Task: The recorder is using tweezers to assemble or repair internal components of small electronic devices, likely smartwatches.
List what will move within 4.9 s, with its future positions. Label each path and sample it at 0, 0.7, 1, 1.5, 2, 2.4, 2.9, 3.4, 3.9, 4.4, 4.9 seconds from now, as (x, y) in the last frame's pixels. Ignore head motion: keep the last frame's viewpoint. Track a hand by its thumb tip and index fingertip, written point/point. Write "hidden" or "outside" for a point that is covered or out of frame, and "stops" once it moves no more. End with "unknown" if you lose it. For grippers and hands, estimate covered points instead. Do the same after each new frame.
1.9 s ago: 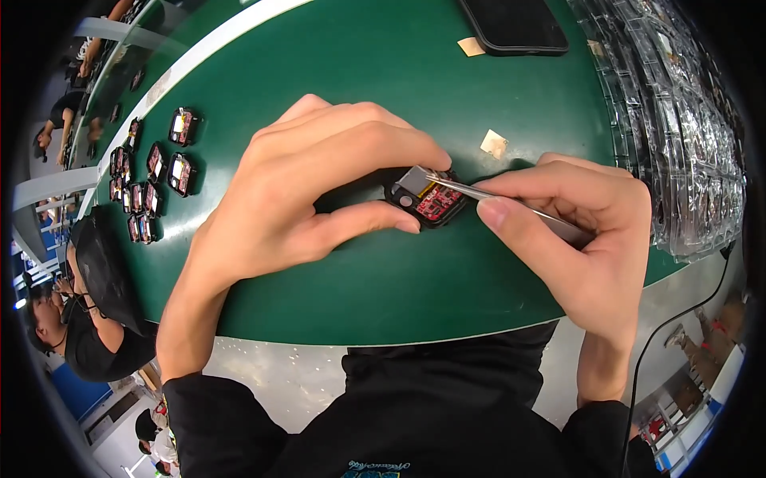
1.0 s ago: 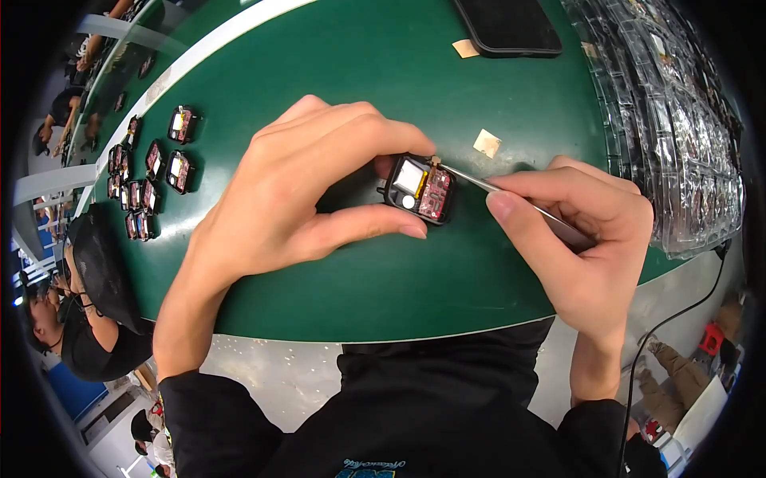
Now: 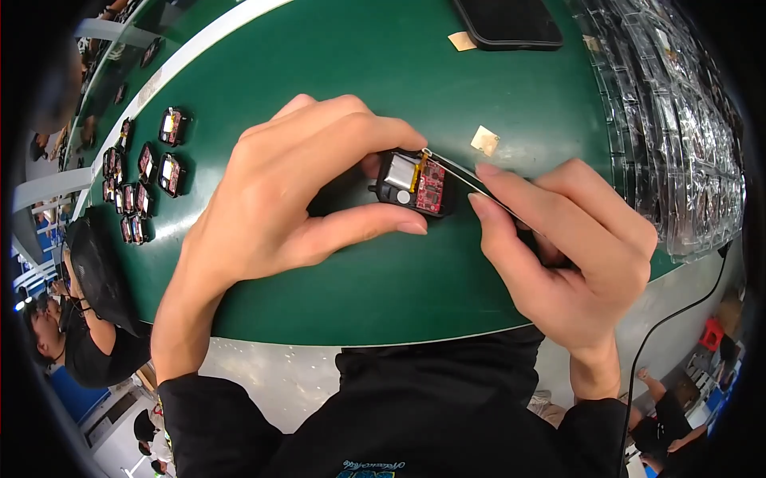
metal tweezers: (485, 191) (508, 213) (506, 216) (507, 222) (499, 222) (482, 223) (485, 199) (641, 202) (710, 210) (740, 216) (691, 263)
open smartwatch case with red board: (414, 183) (408, 202) (409, 208) (409, 213) (405, 211) (408, 214) (411, 195) (418, 222) (737, 161) (732, 194) hidden
open smartwatch case with red board: hidden hidden hidden hidden hidden (184, 9) (184, 9) (184, 9) outside (249, 70) (280, 81)
open smartwatch case with red board: hidden hidden hidden hidden hidden (137, 52) (137, 52) (137, 52) (137, 52) (137, 52) (182, 32)
left hand: (399, 238)/(409, 142) (386, 279)/(405, 160) (389, 281)/(402, 168) (394, 282)/(400, 179) (394, 277)/(395, 178) (390, 268)/(400, 182) (388, 239)/(420, 154) (324, 209)/(401, 109) outside (265, 71)/(288, 30) (205, 29)/(191, 22)
right hand: (492, 202)/(488, 170) (495, 217)/(488, 191) (492, 223)/(484, 197) (491, 222)/(482, 199) (488, 222)/(477, 199) (492, 224)/(480, 208) (467, 211)/(471, 177) (423, 251)/(448, 200) unknown

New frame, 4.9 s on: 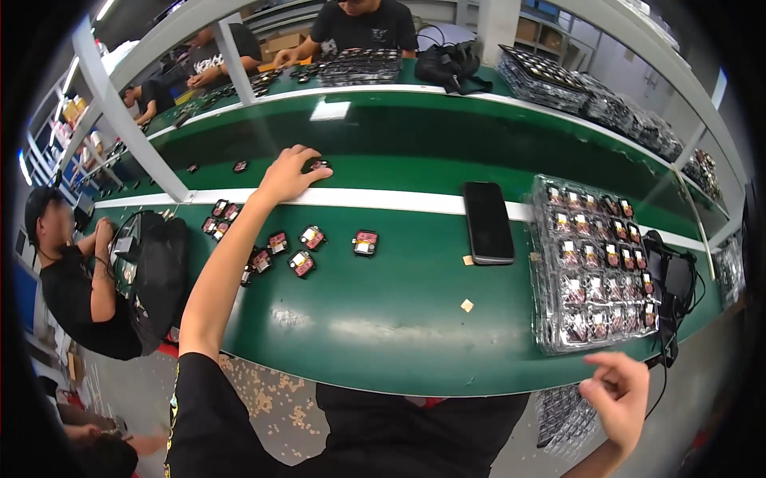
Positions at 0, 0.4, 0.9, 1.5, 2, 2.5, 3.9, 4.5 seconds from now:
metal tweezers: (597, 362) (524, 394) (476, 346) (474, 335) (463, 339) (456, 335) (462, 345) (462, 347)
open smartwatch case with red board: (365, 243) (365, 243) (395, 267) (422, 330) (420, 338) (422, 335) (417, 341) (416, 341)
open smartwatch case with red board: (316, 166) (311, 191) (306, 211) stops
left hand: (327, 173)/(317, 157) (319, 202)/(321, 187) (392, 288)/(399, 255) (408, 347)/(430, 311) (408, 361)/(429, 313) (410, 358)/(425, 312) (407, 363)/(419, 319) (405, 360)/(418, 321)
right hand: (583, 388)/(588, 363) (505, 401)/(508, 380) (467, 348)/(460, 334) (467, 337)/(467, 327) (459, 340)/(456, 331) (461, 343)/(458, 324) (457, 347)/(453, 334) (458, 348)/(452, 335)

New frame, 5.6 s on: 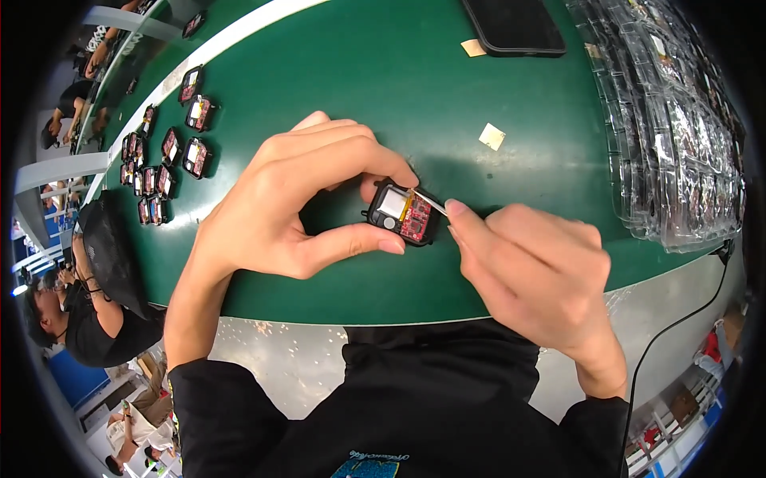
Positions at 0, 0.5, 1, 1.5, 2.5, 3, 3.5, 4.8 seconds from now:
metal tweezers: (436, 204) (516, 202) (521, 197) (502, 191) (508, 200) (539, 186) (531, 170) (495, 197)
open smartwatch case with red board: (402, 213) (408, 208) (361, 167) hidden hidden hidden hidden hidden
open smartwatch case with red board: (193, 24) (193, 24) (193, 24) (193, 24) outside (381, 122) (385, 130) (415, 189)
left hand: (391, 261)/(400, 182) (392, 247)/(413, 175) (364, 194)/(358, 128) unknown
right hand: (476, 234)/(465, 217) (510, 204)/(514, 175) (502, 195)/(511, 160) (491, 192)/(487, 168) (489, 199)/(493, 171) (522, 185)/(531, 156) (526, 186)/(534, 156) (492, 201)/(483, 178)

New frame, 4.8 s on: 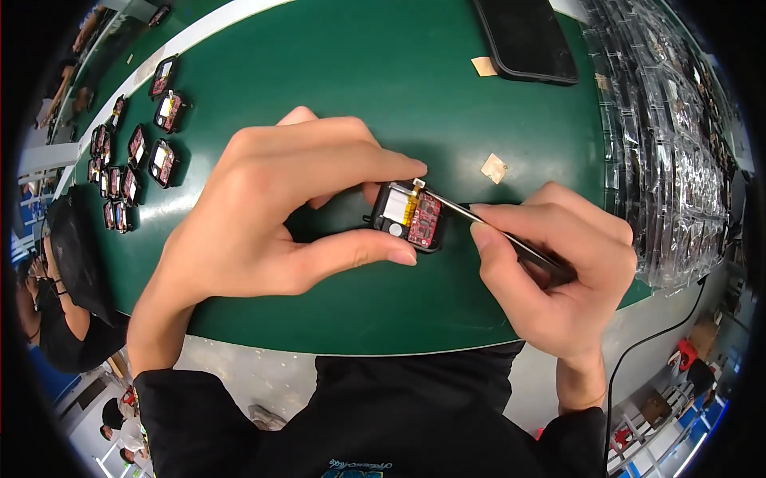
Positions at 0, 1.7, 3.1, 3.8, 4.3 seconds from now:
metal tweezers: (493, 231) (491, 242) (517, 232) (479, 206) (493, 215)
open smartwatch case with red board: (408, 216) (403, 227) (379, 220) (659, 7) (677, 40)
left hand: (384, 270)/(401, 174) (377, 283)/(396, 193) (368, 255)/(389, 185) unknown
right hand: (488, 233)/(483, 210) (481, 243)/(472, 219) (495, 215)/(504, 192) (467, 207)/(468, 180) (480, 211)/(481, 184)

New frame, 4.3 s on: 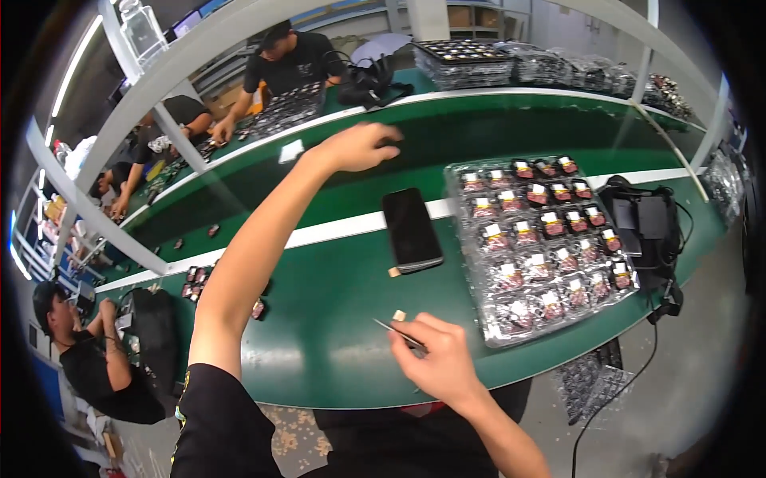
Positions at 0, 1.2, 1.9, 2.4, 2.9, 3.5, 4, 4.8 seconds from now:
metal tweezers: (401, 336) (422, 331) (405, 346) (398, 346) (390, 342) (398, 348) (399, 350) (390, 350)
open smartwatch case with red board: (213, 231) (213, 231) (357, 338) (360, 342) (362, 339) (358, 348) stops
left hand: (392, 156)/(398, 138) (352, 346)/(352, 296) (355, 367)/(363, 326) (354, 368)/(362, 325) (358, 366)/(359, 323) (346, 374)/(356, 331) stops
right hand: (393, 335)/(392, 323) (415, 329)/(415, 318) (402, 347)/(399, 339) (397, 345)/(391, 336) (397, 347)/(386, 331) (396, 349)/(386, 338) (398, 351)/(387, 340) (401, 354)/(387, 340)

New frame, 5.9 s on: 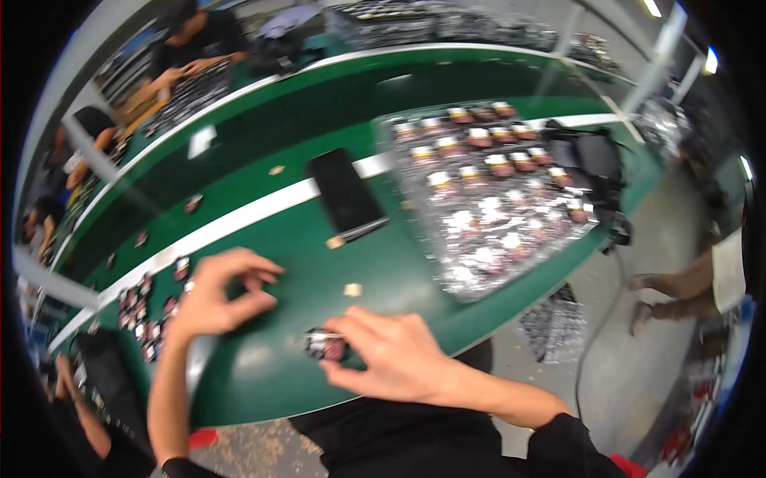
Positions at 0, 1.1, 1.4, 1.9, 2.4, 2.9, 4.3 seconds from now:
metal tweezers: hidden (404, 331) (376, 317) (364, 322) (359, 321) (356, 322) (367, 327)
open smartwatch case with red board: (193, 203) (314, 321) (307, 326) (303, 319) (304, 318) (302, 319) (302, 324)
left hand: (265, 302)/(274, 271) (331, 337)/(334, 304) (316, 354)/(319, 310) (322, 360)/(319, 309) (326, 361)/(315, 309) (320, 363)/(312, 311) (319, 367)/(312, 319)
right hand: (333, 359)/(333, 327) (403, 345)/(384, 320) (366, 322)/(362, 312) (359, 325)/(351, 317) (366, 324)/(350, 309) (365, 326)/(349, 311) (365, 329)/(351, 318)

